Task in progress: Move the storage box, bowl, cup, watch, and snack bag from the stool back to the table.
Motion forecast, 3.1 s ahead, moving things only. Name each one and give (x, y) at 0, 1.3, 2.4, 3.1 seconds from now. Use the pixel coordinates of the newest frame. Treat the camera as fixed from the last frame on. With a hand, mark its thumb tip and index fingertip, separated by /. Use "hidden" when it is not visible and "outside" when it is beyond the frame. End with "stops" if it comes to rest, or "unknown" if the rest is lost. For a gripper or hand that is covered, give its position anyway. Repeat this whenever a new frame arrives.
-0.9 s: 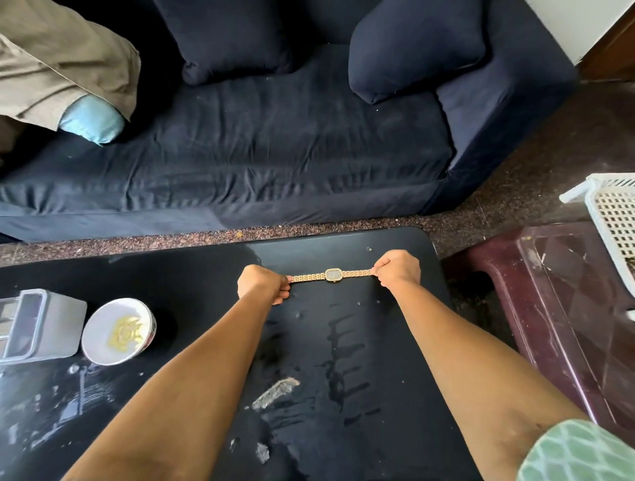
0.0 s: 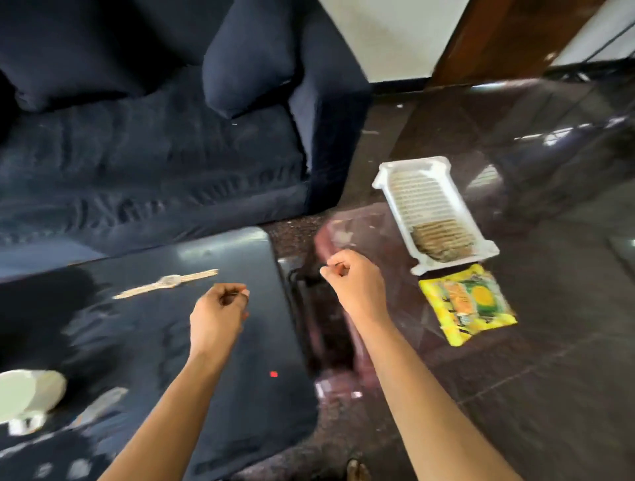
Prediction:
green snack bag: (473, 298) (292, 359) (121, 396) (108, 403)
yellow Zoff soya chunks bag: (462, 309) (291, 386) (203, 366) (196, 384)
left hand: (242, 297)/(248, 293) (265, 351)/(268, 341) (143, 364)/(112, 365) (160, 385)/(144, 353)
right hand: (323, 269)/(326, 265) (309, 320)/(304, 336) (235, 368)/(252, 358) (199, 378)/(215, 343)

